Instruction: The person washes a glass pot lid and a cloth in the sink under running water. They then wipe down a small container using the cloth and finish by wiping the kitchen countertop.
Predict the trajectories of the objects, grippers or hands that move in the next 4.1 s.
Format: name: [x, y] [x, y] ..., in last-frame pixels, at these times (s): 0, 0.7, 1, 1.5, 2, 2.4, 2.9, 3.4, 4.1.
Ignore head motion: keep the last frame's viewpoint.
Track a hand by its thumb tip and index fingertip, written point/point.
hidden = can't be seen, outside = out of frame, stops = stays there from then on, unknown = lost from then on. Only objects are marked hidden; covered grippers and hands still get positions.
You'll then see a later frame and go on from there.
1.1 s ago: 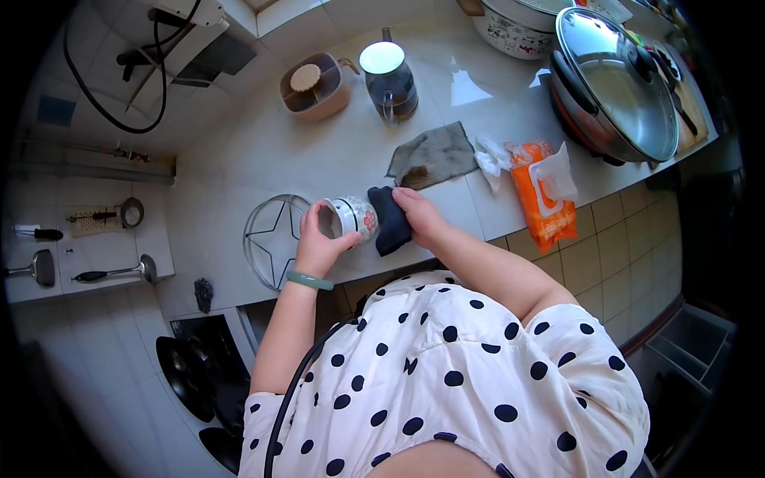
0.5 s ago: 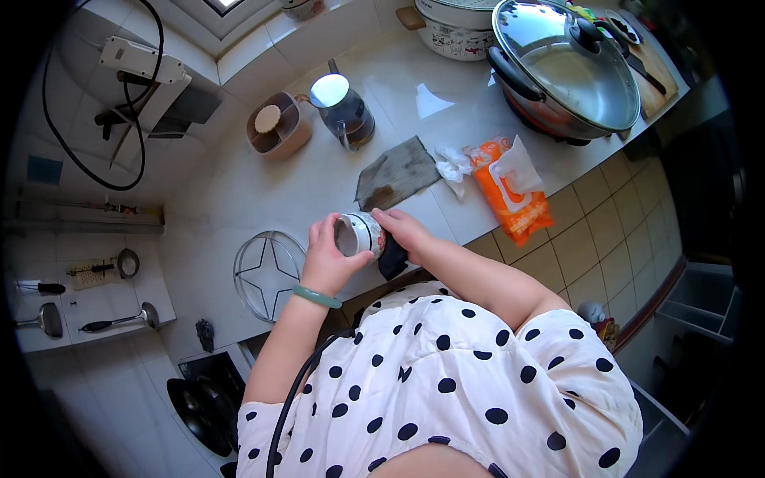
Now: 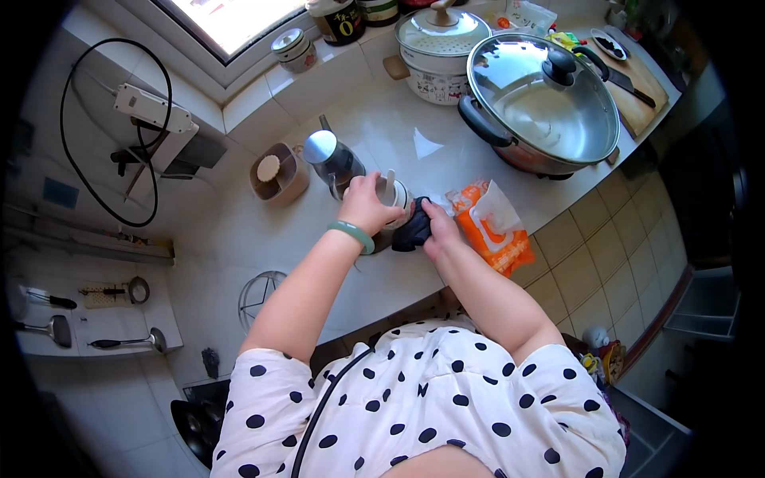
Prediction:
small white ceramic jar: [393, 201] [395, 146] [388, 151] stops
dark navy cloth: [412, 227] [422, 179] [457, 218] [443, 236] [373, 282] [348, 299] [325, 315] [353, 311] [346, 309]
crumpled white wipe: [443, 203] [443, 203] [443, 203] [408, 243] [339, 281] [327, 283] stops
round wire steaming rack with star pattern: [263, 301] [263, 301] [263, 301] [263, 301] [263, 301] [263, 301] [265, 307] [243, 230] [237, 209]
left hand: [400, 213]/[376, 174] [403, 151]/[380, 130] [416, 165]/[406, 138] [399, 248]/[403, 242] [340, 298]/[328, 289] [285, 351]/[279, 353] [267, 336]/[273, 336] [245, 253]/[245, 255] [306, 275]/[305, 258]
right hand: [424, 199]/[418, 196] [429, 162]/[432, 157] [463, 208]/[464, 193] [449, 226]/[447, 210] [373, 262]/[367, 251] [345, 281]/[342, 269] [324, 298]/[323, 284] [357, 298]/[360, 283] [348, 295]/[349, 278]

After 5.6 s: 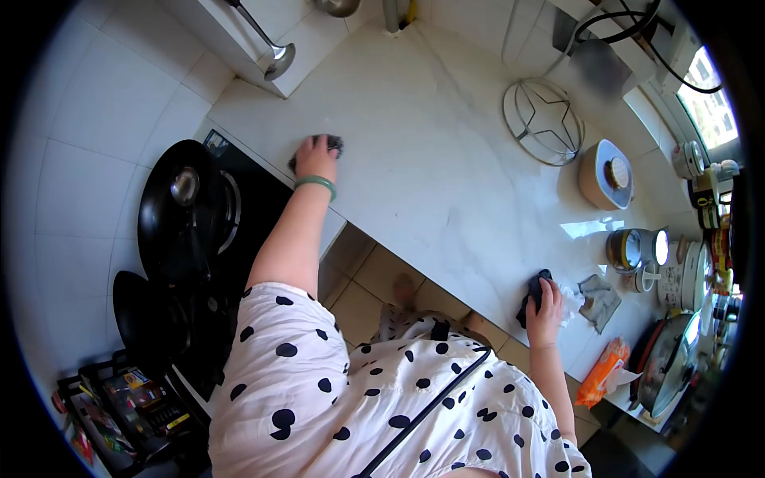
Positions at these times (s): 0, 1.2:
steel wool scrubber: [318, 151] [368, 177]
left hand: [338, 154]/[327, 138] [335, 286]/[324, 267]
right hand: [533, 301]/[543, 280] [552, 308]/[559, 289]

